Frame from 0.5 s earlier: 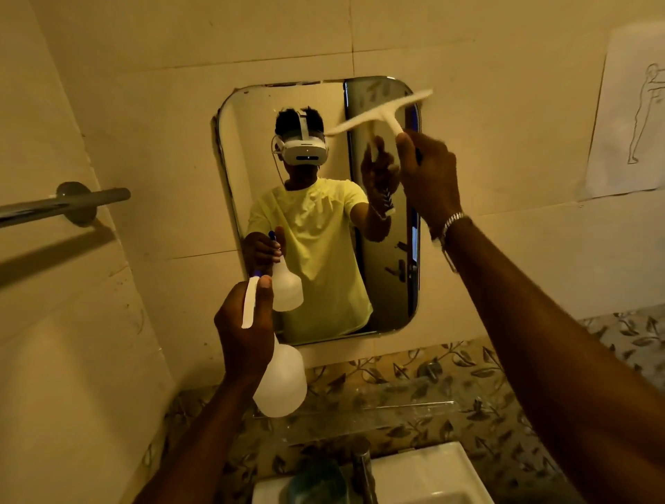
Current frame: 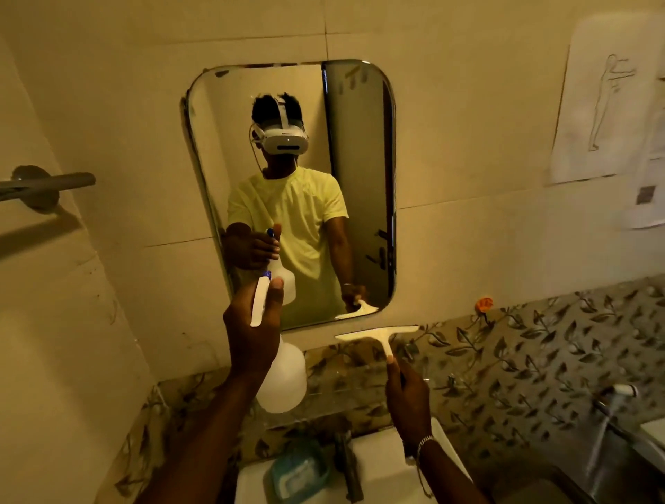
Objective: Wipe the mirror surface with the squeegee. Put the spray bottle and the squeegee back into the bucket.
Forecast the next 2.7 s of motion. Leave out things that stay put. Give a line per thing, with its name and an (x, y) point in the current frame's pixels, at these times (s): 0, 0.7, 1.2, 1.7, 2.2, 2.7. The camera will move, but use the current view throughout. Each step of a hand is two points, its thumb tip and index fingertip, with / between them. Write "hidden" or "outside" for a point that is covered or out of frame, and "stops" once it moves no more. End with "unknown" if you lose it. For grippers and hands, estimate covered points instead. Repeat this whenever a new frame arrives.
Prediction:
white spray bottle with blue nozzle: (277, 358) (352, 372) (453, 391) (556, 459) outside outside
white squeegee with blue grip: (384, 342) (426, 337) (511, 356) (590, 450) outside outside
left hand: (277, 281)/(275, 287) (379, 327)/(355, 307) (483, 362)/(451, 336) (585, 447)/(546, 408) outside/(575, 488) outside
right hand: (392, 360)/(381, 361) (425, 372)/(423, 357) (514, 399)/(524, 375) (612, 501)/(614, 483) outside outside

